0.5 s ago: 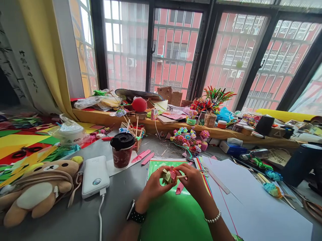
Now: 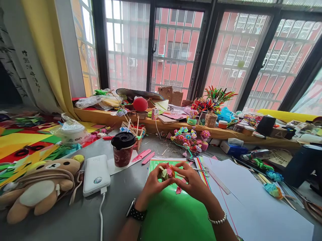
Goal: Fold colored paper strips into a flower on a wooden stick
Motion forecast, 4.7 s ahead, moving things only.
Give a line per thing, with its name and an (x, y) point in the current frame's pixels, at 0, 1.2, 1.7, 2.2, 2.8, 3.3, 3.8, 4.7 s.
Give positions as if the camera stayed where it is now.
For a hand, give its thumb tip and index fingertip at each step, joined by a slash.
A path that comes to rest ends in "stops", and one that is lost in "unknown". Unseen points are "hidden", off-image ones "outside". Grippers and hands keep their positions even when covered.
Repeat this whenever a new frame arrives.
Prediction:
multicolored folded paper flower: (168, 173) (165, 174) (166, 168) (166, 166) (166, 167) (167, 169) (166, 171) (170, 175)
thin wooden stick: (186, 178) (187, 173) (184, 180) (179, 184) (177, 184) (179, 182) (180, 185) (181, 177)
left hand: (174, 178)/(170, 168) (159, 162)/(171, 169) (159, 163)/(165, 158) (160, 162)/(168, 161) (162, 166)/(169, 165) (165, 168)/(169, 165) (164, 173)/(167, 166) (165, 176)/(173, 168)
right hand: (173, 180)/(168, 167) (174, 177)/(174, 173) (170, 178)/(172, 177) (171, 175)/(171, 174) (173, 173)/(170, 175) (172, 173)/(171, 177) (171, 176)/(171, 178) (168, 185)/(168, 167)

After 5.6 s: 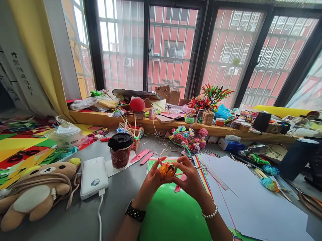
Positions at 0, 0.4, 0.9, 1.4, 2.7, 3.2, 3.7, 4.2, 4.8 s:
multicolored folded paper flower: (167, 171) (167, 171) (167, 171) (160, 163) (165, 168) (165, 168) (167, 166) (172, 166) (173, 175)
thin wooden stick: (181, 174) (181, 175) (181, 175) (180, 160) (184, 174) (184, 174) (184, 171) (189, 171) (198, 175)
left hand: (160, 169)/(165, 157) (165, 175)/(167, 163) (166, 174)/(167, 163) (157, 162)/(162, 159) (163, 165)/(166, 164) (163, 164)/(168, 165) (162, 164)/(167, 165) (171, 172)/(170, 169) (172, 178)/(170, 167)
right hand: (168, 178)/(169, 165) (170, 177)/(169, 166) (170, 176)/(169, 166) (181, 163)/(176, 161) (170, 172)/(172, 168) (169, 174)/(172, 172) (171, 171)/(173, 172) (172, 168)/(175, 170) (181, 161)/(180, 163)

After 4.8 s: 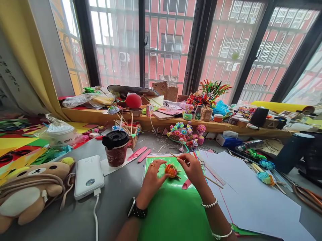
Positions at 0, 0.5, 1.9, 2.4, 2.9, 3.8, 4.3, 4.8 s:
multicolored folded paper flower: (171, 172) (169, 169) (166, 167) (166, 166) (165, 165) (166, 166) (167, 167) (168, 168)
thin wooden stick: (196, 171) (191, 169) (191, 166) (191, 166) (191, 166) (191, 171) (192, 174) (194, 180)
left hand: (170, 175)/(168, 164) (173, 175)/(171, 164) (167, 170)/(169, 168) (166, 169)/(168, 169) (165, 169)/(167, 169) (165, 170)/(168, 170) (164, 171)/(169, 171) (168, 172)/(171, 173)
right hand: (178, 158)/(178, 160) (175, 168)/(175, 170) (171, 169)/(171, 170) (170, 168)/(169, 170) (169, 168)/(169, 171) (170, 168)/(170, 171) (170, 169)/(171, 174) (171, 173)/(172, 176)

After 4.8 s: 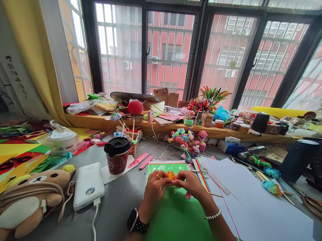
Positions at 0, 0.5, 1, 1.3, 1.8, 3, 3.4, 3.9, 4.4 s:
multicolored folded paper flower: (171, 176) (170, 176) (170, 173) (170, 169) (167, 168) (164, 169) stops
thin wooden stick: (197, 189) (196, 187) (195, 186) (190, 181) (187, 179) (184, 176) (183, 177) (182, 180) (185, 181)
left hand: (170, 180)/(173, 181) (170, 180)/(173, 181) (169, 178)/(169, 172) (165, 172)/(161, 164) (158, 166)/(163, 169) (160, 168)/(166, 168) (161, 169)/(163, 167) (160, 169)/(163, 168) (161, 170)/(167, 170)
right hand: (173, 182)/(174, 185) (172, 180)/(173, 185) (174, 177)/(175, 181) (175, 173)/(175, 177) (173, 172)/(174, 176) (170, 174)/(170, 176) (170, 174)/(169, 175) (170, 171)/(169, 175) (172, 172)/(170, 175)

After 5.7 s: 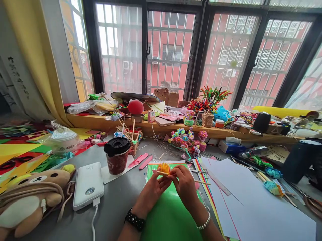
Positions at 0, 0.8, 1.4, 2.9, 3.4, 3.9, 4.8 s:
multicolored folded paper flower: (164, 170) (164, 170) (163, 169) (164, 168) (169, 167) (166, 169) (166, 176)
thin wooden stick: (183, 178) (183, 177) (183, 178) (182, 174) (185, 171) (181, 176) (182, 178)
left hand: (161, 170)/(165, 168) (161, 170)/(165, 168) (160, 169)/(164, 168) (158, 166)/(166, 171) (167, 173)/(168, 174) (164, 171)/(165, 169) (162, 168)/(166, 175)
right hand: (171, 173)/(170, 175) (170, 173)/(170, 177) (170, 175)/(169, 175) (174, 172)/(174, 173) (180, 168)/(179, 172) (176, 171)/(174, 173) (172, 173)/(172, 174)

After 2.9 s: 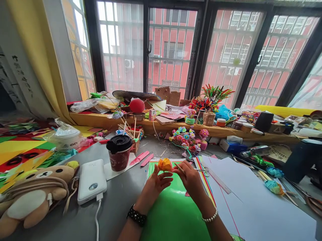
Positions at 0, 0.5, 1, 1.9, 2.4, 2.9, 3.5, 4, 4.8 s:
multicolored folded paper flower: (165, 165) (170, 165) (167, 166) (167, 173) (169, 182) (171, 184) (173, 191) (174, 192) (175, 194)
left hand: (159, 164)/(167, 169) (168, 171)/(169, 172) (165, 169)/(166, 167) (163, 165)/(167, 172) (166, 170)/(167, 165) (166, 170)/(168, 166) (172, 178)/(172, 181) (173, 180)/(173, 181) (174, 182)/(171, 181)
right hand: (175, 170)/(175, 171) (181, 166)/(180, 170) (176, 169)/(175, 171) (172, 171)/(173, 171) (173, 170)/(176, 176) (174, 172)/(175, 175) (174, 176)/(173, 178) (174, 177)/(174, 180) (174, 180)/(174, 182)

